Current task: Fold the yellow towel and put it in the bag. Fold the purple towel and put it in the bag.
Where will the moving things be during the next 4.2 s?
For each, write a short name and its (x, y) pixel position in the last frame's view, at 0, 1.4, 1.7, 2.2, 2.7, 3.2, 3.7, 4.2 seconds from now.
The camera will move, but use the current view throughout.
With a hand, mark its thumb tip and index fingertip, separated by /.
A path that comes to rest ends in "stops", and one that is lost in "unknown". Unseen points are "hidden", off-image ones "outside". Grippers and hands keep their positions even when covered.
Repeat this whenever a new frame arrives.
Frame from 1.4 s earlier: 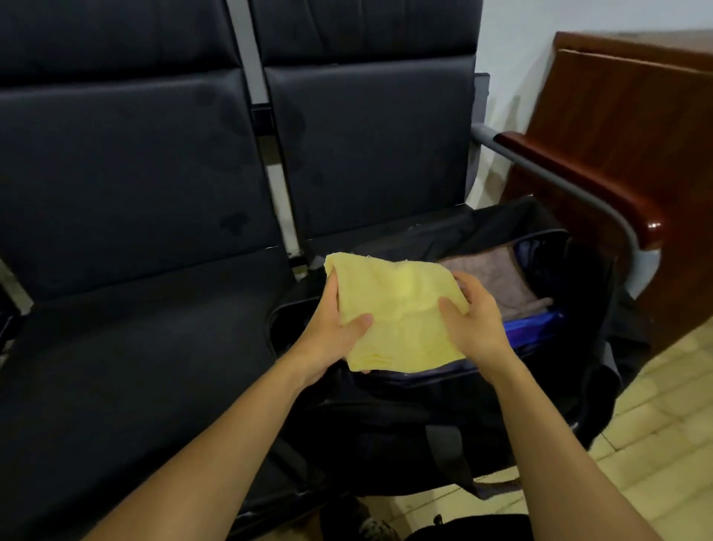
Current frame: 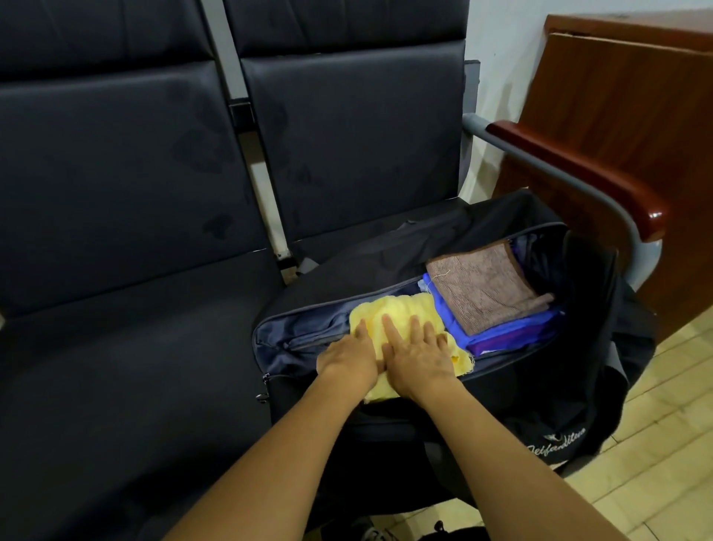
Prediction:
left hand: (379, 359)/(357, 312) outside outside outside outside outside outside outside
right hand: (387, 343)/(389, 311) outside outside outside outside outside outside outside

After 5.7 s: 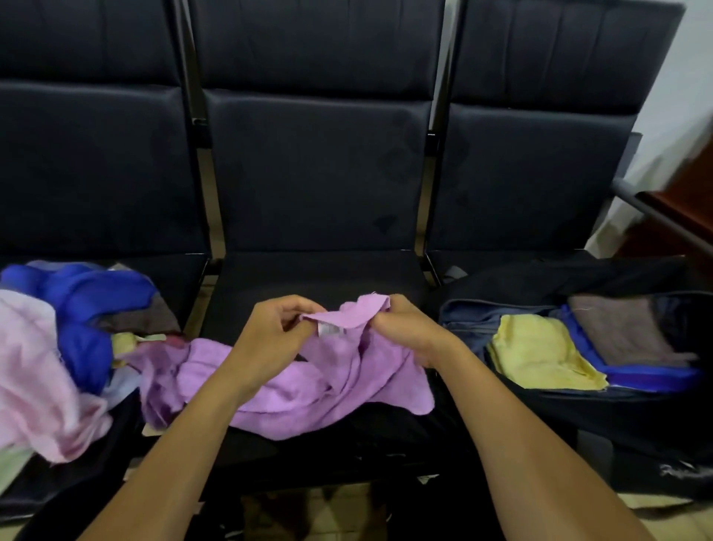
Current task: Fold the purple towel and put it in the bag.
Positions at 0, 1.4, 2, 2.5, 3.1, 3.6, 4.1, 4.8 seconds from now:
purple towel: (312, 374) hidden (327, 273) (328, 189) (298, 484) (296, 441) (297, 420) (294, 417)

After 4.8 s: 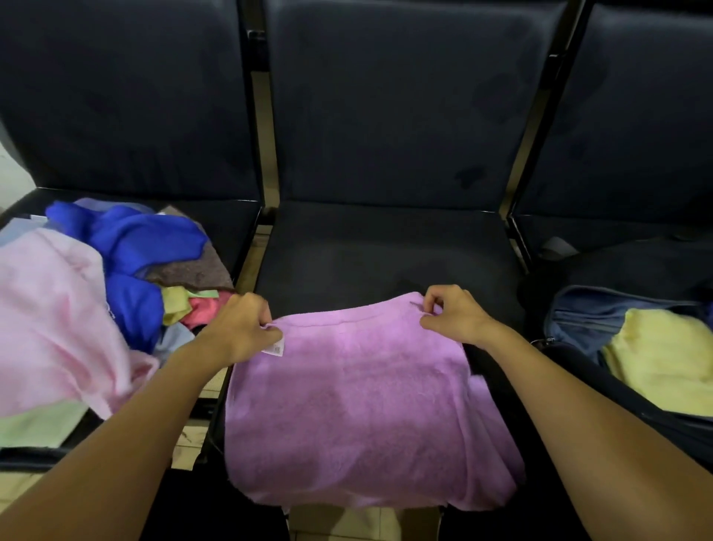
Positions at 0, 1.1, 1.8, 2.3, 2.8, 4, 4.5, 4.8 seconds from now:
purple towel: (359, 404) (385, 430) (391, 431) (385, 433) (379, 430) (380, 435) (387, 442) (401, 457)
left hand: (274, 329)/(266, 334) (251, 310)/(250, 304) (262, 321)/(267, 316) (256, 320)/(262, 319) (246, 317)/(253, 312) (230, 319)/(239, 304) (205, 306)/(216, 305) (230, 327)/(231, 332)
right hand: (424, 321)/(427, 318) (542, 315)/(550, 322) (534, 338)/(540, 331) (530, 324)/(529, 325) (520, 346)/(521, 341) (551, 326)/(540, 324) (587, 327)/(591, 336) (600, 338)/(594, 365)

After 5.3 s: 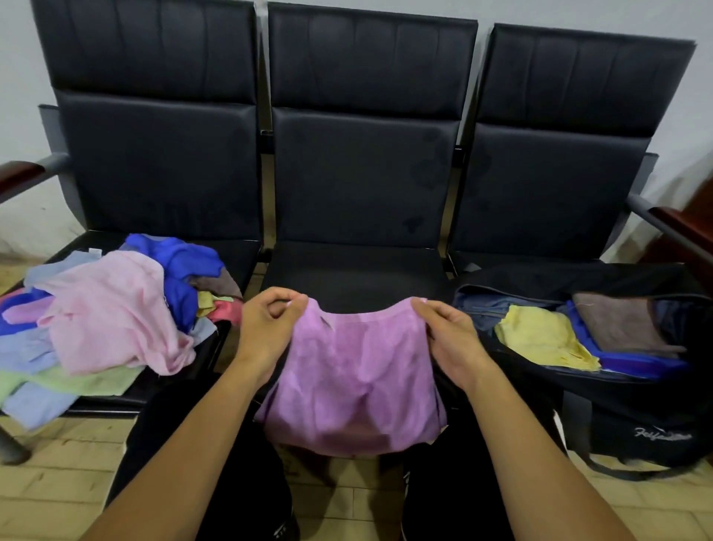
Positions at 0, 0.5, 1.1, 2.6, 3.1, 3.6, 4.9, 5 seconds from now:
purple towel: (356, 379) (372, 394) (371, 398) (352, 379) (339, 413) (346, 373) (332, 352) (337, 343)
left hand: (303, 301)/(302, 300) (369, 322)/(376, 308) (362, 319)/(370, 320) (337, 328)/(313, 333) (333, 383)/(299, 372) (338, 323)/(315, 330) (272, 272)/(288, 271) (272, 270)/(297, 273)
right hand: (408, 304)/(404, 308) (377, 316)/(373, 313) (376, 322)/(363, 323) (405, 337)/(400, 331) (396, 353)/(393, 354) (398, 321)/(392, 321) (358, 353)/(350, 332) (366, 341)/(357, 325)

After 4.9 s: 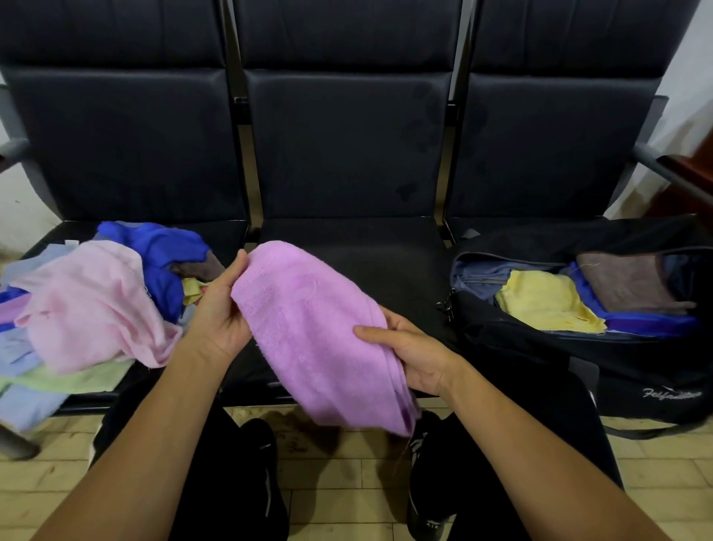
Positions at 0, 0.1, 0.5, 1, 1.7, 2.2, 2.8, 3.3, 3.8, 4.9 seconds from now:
purple towel: (323, 335) (329, 325) (370, 330) (351, 332) (355, 306) (357, 307) (387, 292) (483, 285) (547, 293) (541, 304)
left hand: (252, 254)/(269, 251) (251, 251)/(279, 253) (321, 280)/(354, 299) (315, 306)/(327, 297) (298, 279)/(303, 294) (307, 288)/(319, 277) (359, 285)/(353, 237) (475, 281)/(455, 230) (520, 288)/(520, 235) (526, 305)/(518, 280)
right hand: (351, 334)/(342, 312) (358, 321)/(349, 304) (391, 287)/(377, 281) (395, 302)/(382, 287) (407, 280)/(403, 297) (409, 288)/(398, 277) (438, 273)/(431, 253) (510, 280)/(519, 251) (583, 283)/(600, 265) (579, 300)/(593, 292)

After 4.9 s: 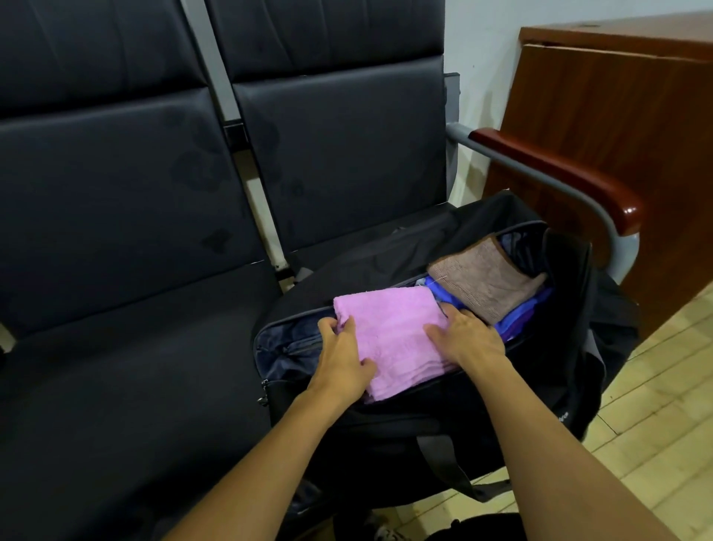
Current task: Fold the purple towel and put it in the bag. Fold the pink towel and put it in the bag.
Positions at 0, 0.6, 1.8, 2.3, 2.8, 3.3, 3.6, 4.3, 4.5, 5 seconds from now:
purple towel: (394, 337) (393, 338) (409, 322) stops
light pink towel: outside outside outside outside outside outside (61, 499) (75, 508) (103, 466) outside
left hand: (366, 359)/(353, 325) (388, 377)/(361, 320) outside outside outside outside outside/(14, 452) (43, 464)/(15, 470) (40, 477)/(45, 487) (68, 465)/(62, 449)
right hand: (428, 322)/(444, 302) (371, 338)/(378, 307) outside outside outside outside (165, 366)/(115, 353) (80, 408)/(33, 422) (124, 339)/(90, 337) (11, 483)/(11, 438)

